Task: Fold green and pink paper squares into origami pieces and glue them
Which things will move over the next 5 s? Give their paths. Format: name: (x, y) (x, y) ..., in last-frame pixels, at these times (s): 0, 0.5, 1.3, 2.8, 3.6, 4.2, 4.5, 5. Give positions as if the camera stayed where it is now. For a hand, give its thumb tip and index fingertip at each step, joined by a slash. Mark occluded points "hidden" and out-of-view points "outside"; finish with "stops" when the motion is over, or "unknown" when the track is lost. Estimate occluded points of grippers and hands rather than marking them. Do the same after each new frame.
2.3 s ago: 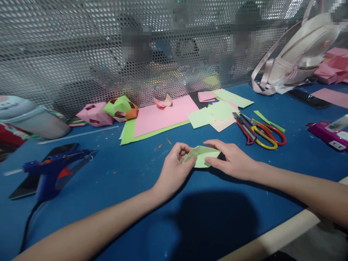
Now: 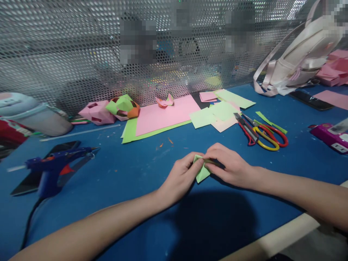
light green origami paper: (202, 170) (203, 170) (204, 172) (202, 159) (205, 159) (205, 160) (205, 162) (205, 164)
left hand: (204, 159)/(210, 159) (204, 159)/(209, 161) (201, 159)/(204, 163) (198, 151)/(202, 148) (204, 155)/(208, 150) (203, 155)/(211, 152) (201, 154)/(211, 155) (199, 153)/(209, 154)
right hand: (209, 166)/(203, 163) (209, 161)/(207, 162) (209, 162)/(207, 163) (209, 155)/(212, 158) (208, 158)/(208, 159) (208, 157)/(209, 153) (211, 154)/(209, 154) (211, 152)/(205, 153)

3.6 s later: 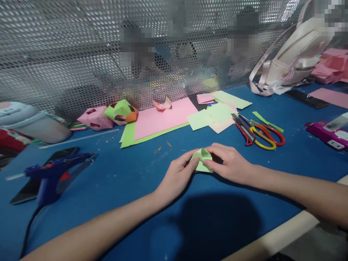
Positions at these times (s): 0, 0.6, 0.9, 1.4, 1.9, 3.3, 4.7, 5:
light green origami paper: (203, 160) (202, 162) (202, 163) (202, 165) (202, 165) (205, 171) stops
left hand: (202, 157)/(205, 151) (200, 156)/(208, 153) (198, 155)/(208, 156) (197, 155)/(206, 156) (197, 155)/(205, 156) (201, 160)/(204, 172) (203, 163)/(206, 173) (204, 164)/(206, 174)

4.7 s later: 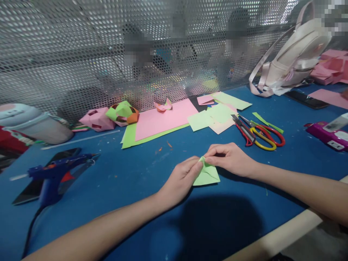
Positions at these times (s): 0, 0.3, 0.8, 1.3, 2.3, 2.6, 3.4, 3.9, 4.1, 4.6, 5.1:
light green origami paper: (206, 173) (207, 174) (207, 175) (208, 176) (207, 175) (207, 174) (208, 180) (203, 173) (205, 172) (207, 174) (203, 169)
left hand: (203, 163)/(206, 174) (204, 165)/(206, 175) (205, 167)/(203, 179) (205, 167)/(204, 179) (205, 165)/(202, 178) (204, 163)/(205, 174) (206, 169)/(204, 178) (201, 163)/(201, 170) (202, 164)/(200, 168) (203, 166)/(197, 172) (200, 162)/(199, 159)
right hand: (206, 160)/(203, 163) (205, 161)/(204, 163) (206, 162)/(207, 166) (205, 163)/(204, 166) (208, 162)/(208, 166) (208, 161)/(209, 165) (205, 165)/(204, 169) (202, 164)/(208, 166) (205, 164)/(210, 168) (205, 164)/(206, 169) (205, 161)/(206, 165)

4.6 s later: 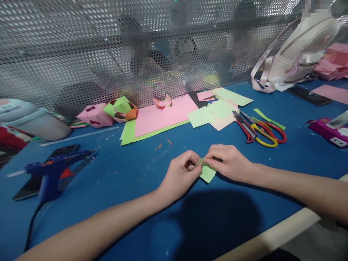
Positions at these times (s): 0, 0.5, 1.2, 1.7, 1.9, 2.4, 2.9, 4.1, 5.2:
light green origami paper: (207, 171) (203, 165) (202, 166) (203, 166) (203, 163) (204, 164) (206, 170) (204, 169) (202, 169)
left hand: (203, 163)/(197, 169) (200, 159)/(199, 156) (199, 158)/(198, 160) (201, 156)/(201, 161) (200, 155)/(202, 158) (200, 156)/(203, 163) (203, 160)/(207, 165) (202, 160)/(204, 164) (203, 161)/(196, 164)
right hand: (205, 161)/(206, 166) (206, 158)/(206, 162) (207, 157)/(200, 160) (207, 156)/(206, 161) (208, 155)/(215, 162) (207, 156)/(213, 163) (207, 157)/(210, 165) (206, 160)/(212, 167) (204, 161)/(206, 162)

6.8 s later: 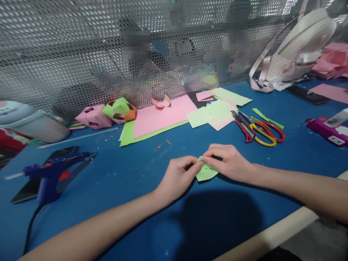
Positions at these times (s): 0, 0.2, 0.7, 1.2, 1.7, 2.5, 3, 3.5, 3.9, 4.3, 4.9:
light green origami paper: (206, 170) (202, 166) (202, 167) (202, 173) (196, 165) (163, 133) (167, 132) stops
left hand: (203, 162)/(201, 171) (199, 158)/(198, 165) (201, 158)/(203, 159) (201, 159)/(205, 163) (194, 151)/(198, 155) (160, 134)/(161, 125) (162, 133)/(163, 126) (159, 132)/(162, 124) (170, 143)/(177, 135) (174, 147)/(184, 142) (176, 149)/(184, 145)
right hand: (204, 158)/(204, 163) (204, 158)/(207, 163) (204, 160)/(210, 167) (204, 161)/(211, 170) (205, 158)/(210, 163) (219, 130)/(220, 130) (221, 128)/(219, 131) unknown

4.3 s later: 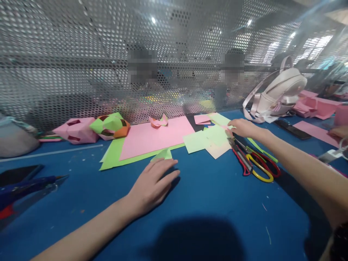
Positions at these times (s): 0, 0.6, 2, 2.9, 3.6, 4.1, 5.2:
small pink paper square: (203, 119) (203, 119) (197, 183) (192, 200) (206, 193) (204, 194) (199, 200)
left hand: (168, 178)/(180, 174) (169, 181)/(180, 176) (183, 179)/(186, 168) (178, 182)/(180, 171) (182, 188)/(181, 190) (179, 186)/(179, 190) (178, 189)/(177, 193)
right hand: (231, 130)/(227, 127) (224, 127)/(224, 127) (203, 169)/(201, 161) (206, 202)/(194, 203) (206, 179)/(195, 180) (206, 183)/(199, 179) (208, 210)/(201, 210)

